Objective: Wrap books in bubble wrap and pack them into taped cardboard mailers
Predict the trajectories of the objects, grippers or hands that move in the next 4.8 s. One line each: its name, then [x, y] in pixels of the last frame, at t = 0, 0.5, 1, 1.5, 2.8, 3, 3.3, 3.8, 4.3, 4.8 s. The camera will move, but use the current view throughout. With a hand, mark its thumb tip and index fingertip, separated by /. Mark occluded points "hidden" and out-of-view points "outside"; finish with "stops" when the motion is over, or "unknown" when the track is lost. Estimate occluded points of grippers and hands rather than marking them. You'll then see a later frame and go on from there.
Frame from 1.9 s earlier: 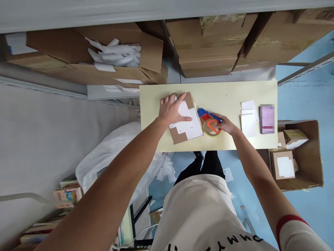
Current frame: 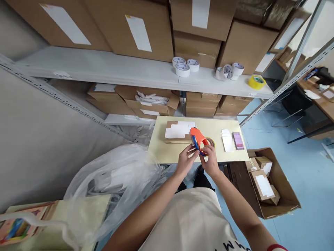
small taped cardboard mailer: [179, 132] [179, 132] [179, 132] [179, 132] [188, 140] [187, 140] stops
orange and blue tape dispenser: [201, 142] [198, 130] [209, 76] stops
left hand: [199, 150]/[196, 145] [197, 131]/[195, 128] [204, 73]/[202, 75] [190, 91]/[187, 88] [178, 142]/[173, 136] [178, 141]/[173, 133] [199, 145]/[199, 136] [220, 152]/[222, 150] [220, 151]/[220, 150] [226, 145]/[228, 143]
right hand: [200, 156]/[200, 147] [199, 147]/[201, 136] [208, 87]/[213, 80] [207, 101]/[211, 93] [194, 150]/[200, 134] [192, 152]/[197, 135] [202, 150]/[206, 135] [229, 152]/[225, 148] [231, 148]/[228, 150] [229, 145]/[229, 147]

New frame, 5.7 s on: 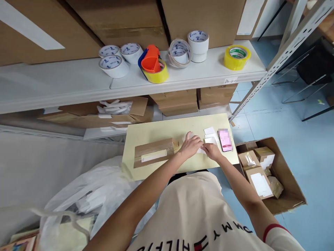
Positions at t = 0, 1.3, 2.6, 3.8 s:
white adhesive label: [196, 143] [188, 148] [143, 177] [144, 160]
left hand: [199, 144]/[202, 147] [179, 144]/[181, 141] [117, 196]/[129, 192] [138, 176]/[137, 181]
right hand: [202, 147]/[202, 151] [188, 147]/[191, 142] [133, 191]/[132, 188] [148, 177]/[157, 178]

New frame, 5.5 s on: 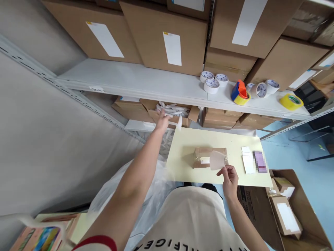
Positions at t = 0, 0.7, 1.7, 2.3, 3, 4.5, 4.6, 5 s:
small taped cardboard mailer: [208, 158] [208, 158] [208, 158] [208, 158] [208, 158] [210, 159] [212, 159] [252, 180]
white adhesive label: [217, 160] [210, 157] [212, 157] [211, 159] [212, 159] [214, 162] [217, 161] [278, 192]
right hand: [224, 167]/[223, 170] [218, 168]/[220, 160] [219, 158]/[217, 156] [220, 160]/[218, 158] [211, 170]/[215, 156] [229, 163]/[229, 159] [231, 164]/[231, 160] [298, 199]/[291, 192]

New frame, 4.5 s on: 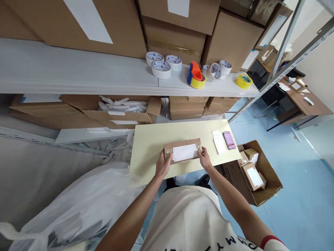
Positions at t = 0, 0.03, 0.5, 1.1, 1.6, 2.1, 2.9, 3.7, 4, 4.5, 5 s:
small taped cardboard mailer: [183, 151] [185, 150] [221, 159] [254, 172] [260, 167] stops
white adhesive label: [184, 153] [186, 152] [242, 162] [277, 174] hidden hidden hidden hidden hidden hidden hidden
left hand: [171, 152]/[167, 147] [172, 152]/[168, 147] [237, 143]/[229, 144] [279, 159]/[272, 155] [237, 158]/[230, 157] [209, 176]/[203, 173] [145, 240]/[142, 231] [118, 239]/[111, 237] outside unknown
right hand: [199, 150]/[200, 147] [200, 150]/[201, 146] [257, 163]/[252, 159] [282, 182]/[292, 185] [257, 169]/[259, 164] [225, 171]/[220, 164] [156, 215]/[149, 219] [125, 211]/[115, 218] outside unknown

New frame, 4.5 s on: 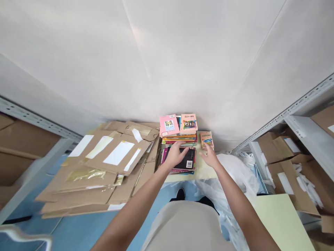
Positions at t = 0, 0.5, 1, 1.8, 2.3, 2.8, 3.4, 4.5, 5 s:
small peach illustrated book: [189, 123] [188, 124] [197, 138] outside outside outside outside outside outside
left hand: [188, 148]/[187, 143] [188, 142]/[187, 130] [187, 155]/[186, 149] outside outside outside outside outside outside
right hand: [199, 153]/[202, 142] [194, 127]/[194, 128] [201, 145]/[203, 145] outside outside outside outside outside outside

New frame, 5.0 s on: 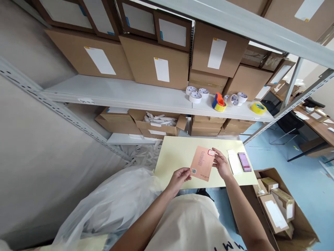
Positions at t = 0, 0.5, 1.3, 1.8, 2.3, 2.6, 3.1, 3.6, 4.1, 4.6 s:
small peach illustrated book: [202, 163] [203, 163] [206, 165] [212, 158] [219, 162] [218, 161] [199, 158] [174, 155] [171, 152] [172, 149]
left hand: [192, 171]/[192, 171] [200, 177]/[200, 175] [200, 167]/[199, 168] [208, 162]/[206, 162] [216, 165]/[213, 166] [215, 165]/[211, 166] [197, 165]/[193, 162] [170, 164]/[171, 158] [166, 160]/[165, 153] [166, 156]/[166, 150]
right hand: [213, 155]/[211, 149] [211, 155]/[209, 154] [215, 154]/[213, 152] [222, 163]/[217, 157] [228, 166]/[223, 161] [227, 166]/[221, 161] [206, 162]/[203, 158] [180, 158]/[180, 155] [177, 158]/[177, 154] [177, 156]/[176, 151]

